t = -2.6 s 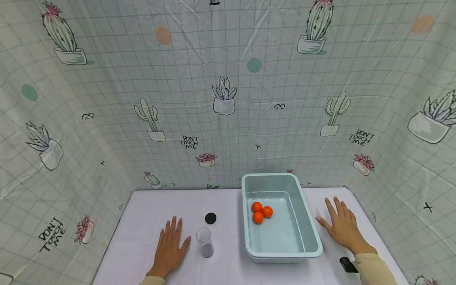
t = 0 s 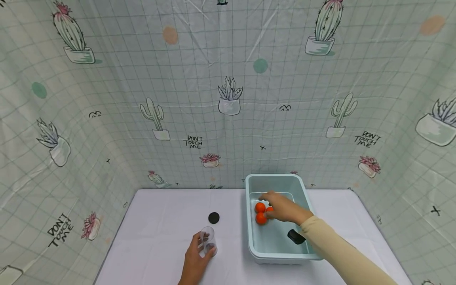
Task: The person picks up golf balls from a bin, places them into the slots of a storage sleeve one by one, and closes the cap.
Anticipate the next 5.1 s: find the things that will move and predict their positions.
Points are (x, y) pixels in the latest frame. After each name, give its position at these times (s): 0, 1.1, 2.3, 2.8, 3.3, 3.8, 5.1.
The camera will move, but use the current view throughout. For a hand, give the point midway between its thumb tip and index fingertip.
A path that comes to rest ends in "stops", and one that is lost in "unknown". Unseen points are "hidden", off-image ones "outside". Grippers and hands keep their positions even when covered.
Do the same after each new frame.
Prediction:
orange golf ball: (261, 219) (261, 217) (260, 223) (261, 219) (261, 208) (258, 207) (220, 229)
right hand: (263, 207) (262, 216) (261, 222) (262, 218) (261, 208) (257, 207) (221, 229)

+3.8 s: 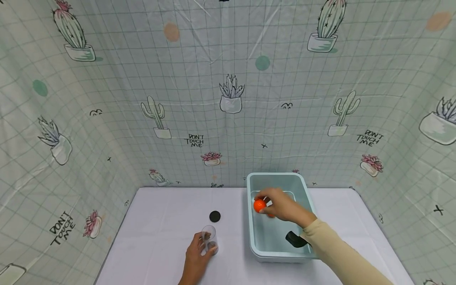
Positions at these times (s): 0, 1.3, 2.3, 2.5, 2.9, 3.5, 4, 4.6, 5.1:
orange golf ball: (259, 206) (222, 228) (210, 231) (209, 232) (208, 232) (211, 244) (211, 244) (215, 240) (215, 241)
right hand: (258, 206) (222, 228) (210, 230) (209, 231) (209, 232) (214, 226) (238, 207) (266, 197) (270, 200)

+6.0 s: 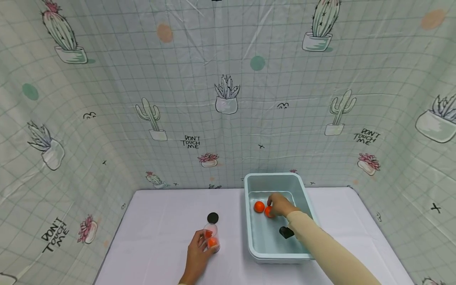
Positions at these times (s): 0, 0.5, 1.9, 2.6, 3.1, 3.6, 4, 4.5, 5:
orange golf ball: (269, 212) (269, 213) (268, 201) (256, 204) (239, 209) (224, 217) (216, 225) (212, 229) (210, 230)
right hand: (271, 210) (271, 212) (267, 202) (255, 204) (239, 209) (225, 217) (217, 224) (213, 227) (211, 228)

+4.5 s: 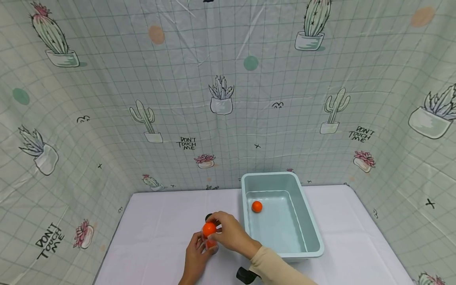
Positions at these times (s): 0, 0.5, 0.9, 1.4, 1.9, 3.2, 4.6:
orange golf ball: (209, 230) (208, 231) (210, 240) stops
right hand: (210, 228) (209, 229) (211, 227) (227, 208) (251, 191) (259, 201) (256, 212)

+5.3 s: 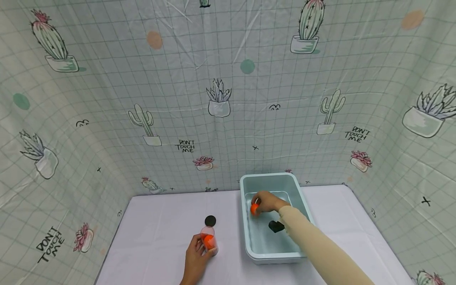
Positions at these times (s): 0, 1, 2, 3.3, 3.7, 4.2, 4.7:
orange golf ball: (256, 209) (239, 209) (210, 232) (208, 236) (206, 236) (203, 240) (203, 240)
right hand: (255, 207) (239, 208) (210, 230) (208, 230) (210, 224) (214, 221) (214, 219)

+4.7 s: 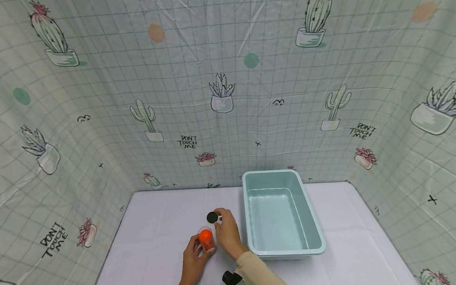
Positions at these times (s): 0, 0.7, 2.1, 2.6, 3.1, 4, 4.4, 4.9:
round black cap: (212, 217) (212, 217) (211, 218) (216, 218) (219, 217) (215, 222) (214, 226) (212, 228)
right hand: (217, 216) (215, 216) (213, 217) (217, 215) (220, 215) (216, 219) (215, 223) (214, 226)

